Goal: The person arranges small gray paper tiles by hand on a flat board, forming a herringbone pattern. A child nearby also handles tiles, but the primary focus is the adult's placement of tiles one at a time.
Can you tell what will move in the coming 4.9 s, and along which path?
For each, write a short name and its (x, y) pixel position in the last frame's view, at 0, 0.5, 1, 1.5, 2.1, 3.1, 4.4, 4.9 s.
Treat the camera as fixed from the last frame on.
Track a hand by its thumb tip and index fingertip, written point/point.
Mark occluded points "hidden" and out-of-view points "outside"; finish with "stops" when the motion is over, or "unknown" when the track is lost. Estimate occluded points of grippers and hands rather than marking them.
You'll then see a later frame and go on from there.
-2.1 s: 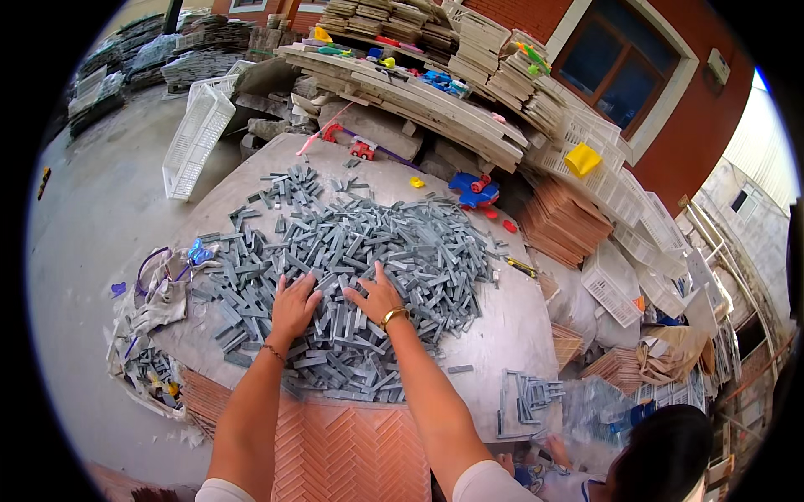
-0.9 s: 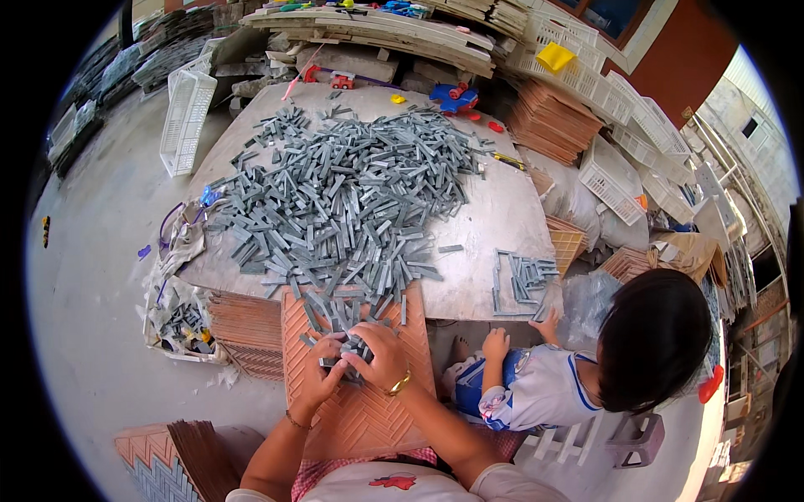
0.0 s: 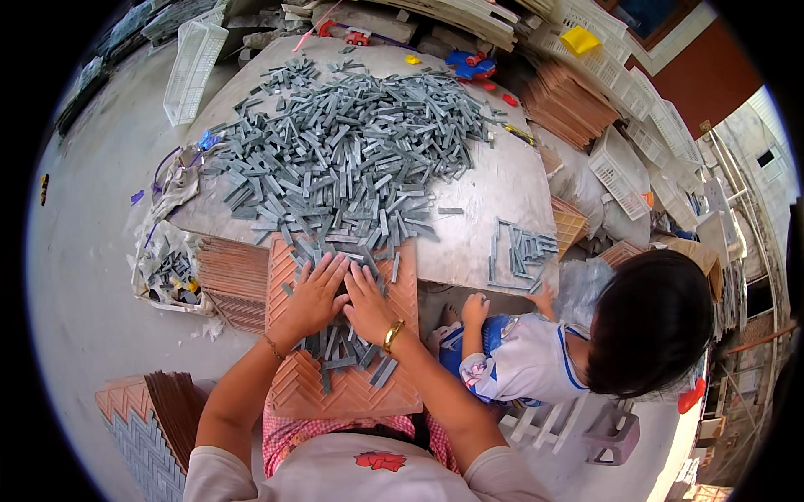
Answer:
gray tile strip: hidden hidden hidden hidden (400, 355) (400, 386) stops
left hand: (348, 298)/(344, 262) (338, 365)/(342, 329) (361, 257)/(363, 229) (311, 373)/(311, 349) (327, 400)/(332, 388) (369, 383)/(370, 364) (367, 399)/(367, 383) (367, 400)/(370, 384)
right hand: (343, 309)/(346, 271) (401, 357)/(421, 331) (398, 357)/(415, 331) (384, 364)/(378, 356) (394, 368)/(399, 360) (402, 396)/(406, 383) (386, 368)/(385, 361) (395, 369)/(392, 359)

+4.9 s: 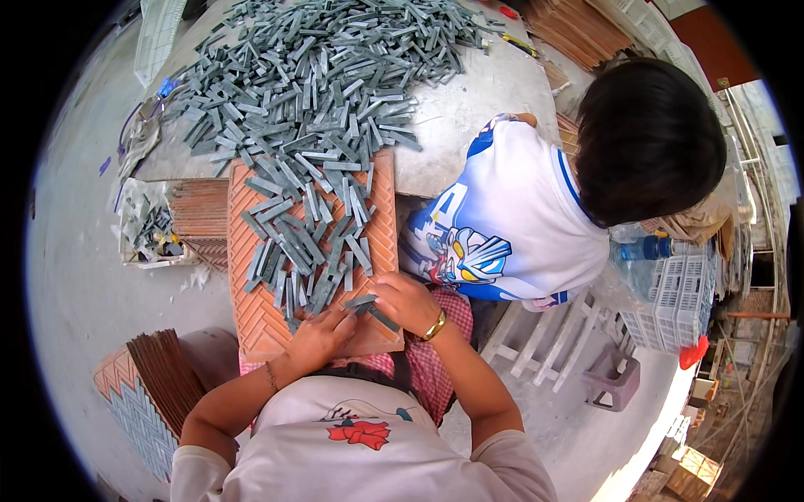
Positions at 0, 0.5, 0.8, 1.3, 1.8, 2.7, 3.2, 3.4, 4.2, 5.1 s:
gray tile strip: (361, 301) (384, 311) stops
gray tile strip: (358, 252) (358, 252) (358, 252) (363, 251) (388, 299) (380, 296) stops
gray tile strip: (367, 256) (367, 256) (367, 256) (367, 256) (367, 256) (367, 256) (379, 262) (396, 282) (386, 289) (378, 283)
left hand: (349, 336)/(351, 318) (349, 337)/(350, 318) (350, 338)/(352, 319) (348, 289)/(348, 273) (328, 306)/(331, 299) (345, 321)/(344, 305) (350, 292)/(354, 265) (359, 310)/(365, 275) (353, 343)/(362, 300) (336, 332)/(340, 296)
right hand: (378, 300)/(374, 288) (393, 325)/(393, 308) (385, 314)/(387, 301) (369, 266)/(373, 251) (399, 305)/(395, 295) (387, 295)/(386, 284) (385, 276)/(387, 261) (400, 295)/(404, 280) (392, 301)/(392, 286) (384, 288)/(386, 282)

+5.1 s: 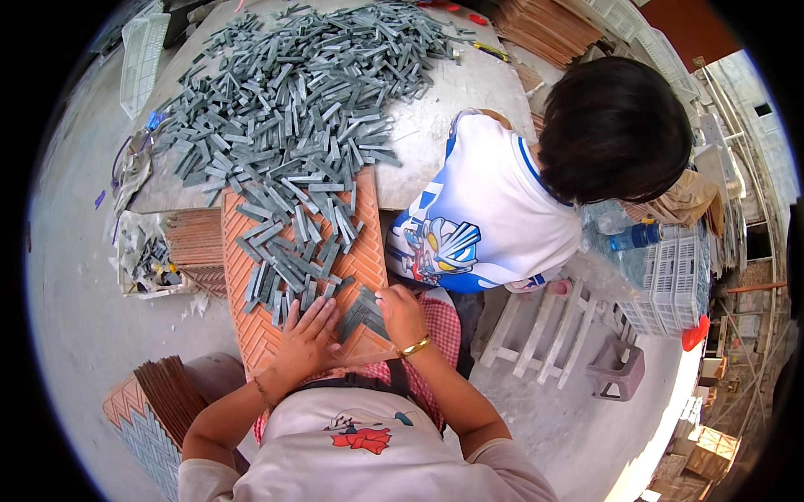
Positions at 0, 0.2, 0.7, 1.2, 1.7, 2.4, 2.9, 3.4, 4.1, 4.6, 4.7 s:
gray tile strip: (343, 285) (343, 285) (343, 285) (343, 294) (344, 309) (349, 303) stops
left hand: (335, 347)/(335, 312) (318, 338)/(322, 309) (317, 337)/(323, 309) (300, 332)/(300, 304) (318, 337)/(318, 313) (334, 346)/(332, 318) (336, 327)/(332, 315) (328, 322)/(327, 309) (295, 331)/(293, 323) (328, 327)/(318, 306) (331, 324)/(321, 300)
right hand: (377, 301)/(378, 295) (374, 298)/(376, 292) (372, 297)/(375, 288) (361, 294)/(356, 283) (358, 298)/(353, 292) (371, 281)/(370, 275) (372, 299)/(369, 285) (375, 295)/(372, 285) (364, 293)/(360, 281) (345, 286)/(347, 271) (361, 285)/(362, 272)

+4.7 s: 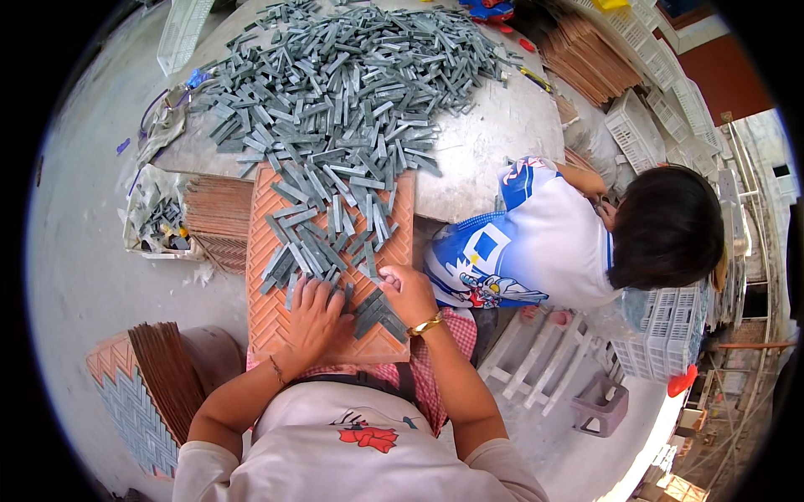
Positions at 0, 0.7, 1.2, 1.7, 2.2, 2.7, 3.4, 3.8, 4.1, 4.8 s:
gray tile strip: (371, 260) (377, 273) (373, 270) (370, 271) (397, 285) hidden hidden hidden hidden (392, 285)
left hand: (345, 319)/(340, 293) (344, 316)/(346, 288) (342, 316)/(348, 288) (344, 312)/(356, 291) (348, 306)/(358, 288) (333, 307)/(340, 292) (350, 307)/(358, 291) (359, 322)/(369, 290) (355, 316)/(370, 287) (349, 320)/(359, 292)
right hand: (381, 285)/(385, 273) (399, 301)/(400, 286) (373, 279)/(378, 262) (372, 284)/(382, 272) (406, 297)/(411, 285) (380, 275)/(376, 267) (381, 277)/(379, 271) (389, 290)/(393, 284) (382, 285)/(386, 280) (394, 263)/(396, 255)

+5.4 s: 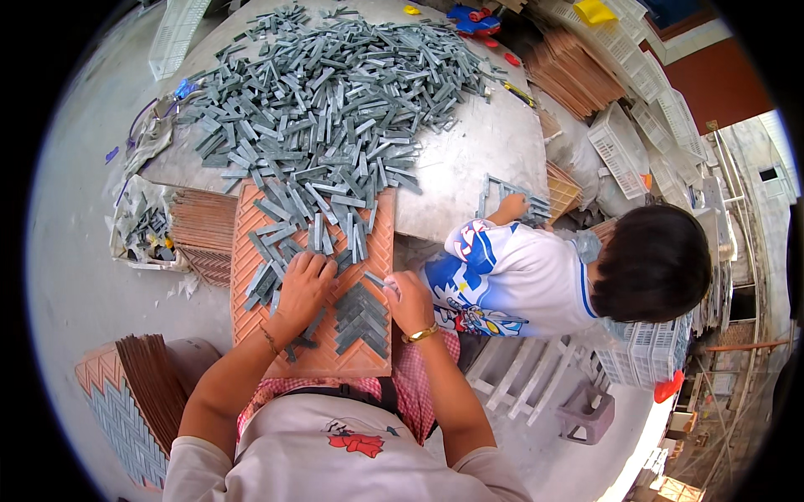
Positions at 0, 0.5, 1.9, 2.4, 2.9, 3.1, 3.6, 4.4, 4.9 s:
gray tile strip: hidden hidden (362, 243) (362, 243) (372, 250) (379, 272) (375, 276) stops
left hand: (333, 283)/(332, 266) (334, 282)/(334, 267) (340, 300)/(338, 288) (333, 300)/(335, 290) (319, 289)/(320, 276) (346, 273)/(343, 263) (349, 253)/(343, 224) (333, 280)/(330, 270) (329, 276)/(328, 272)
right hand: (384, 291)/(387, 279) (381, 293)/(384, 290) (368, 283)/(372, 275) (381, 266)/(383, 262) (374, 266)/(381, 253) (388, 284)/(390, 277) (380, 279)/(383, 275) (383, 266)/(387, 264) (391, 275)/(387, 265)

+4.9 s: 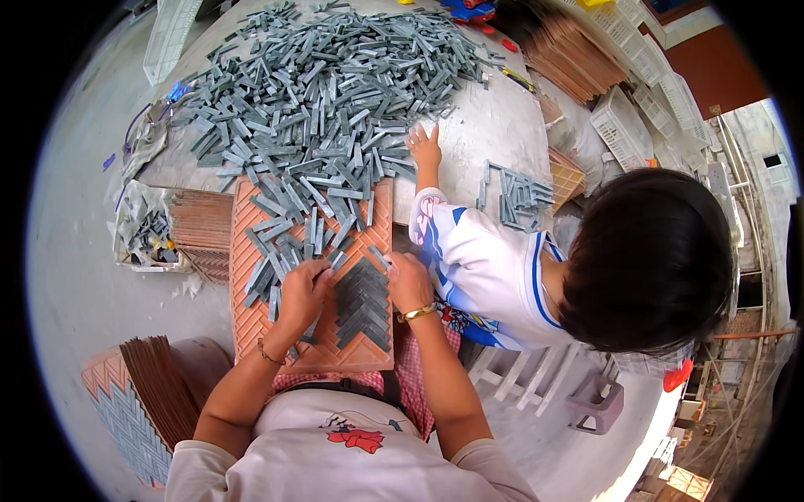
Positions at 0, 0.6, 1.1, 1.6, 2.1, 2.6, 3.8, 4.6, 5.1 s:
left hand: (328, 271)/(327, 267) (335, 275)/(332, 264) (335, 275)/(335, 265) (339, 277)/(339, 266) (336, 271)/(337, 267) (315, 276)/(314, 270) (345, 251)/(342, 248) (354, 246)/(341, 240) (306, 270)/(306, 264)
right hand: (391, 268)/(387, 258) (378, 260)/(382, 255) (377, 265)/(382, 259) (359, 257)/(362, 250) (367, 257)/(367, 252) (343, 247)/(341, 247) (373, 220)/(379, 213) (368, 246)/(372, 235) (357, 226)/(359, 221)

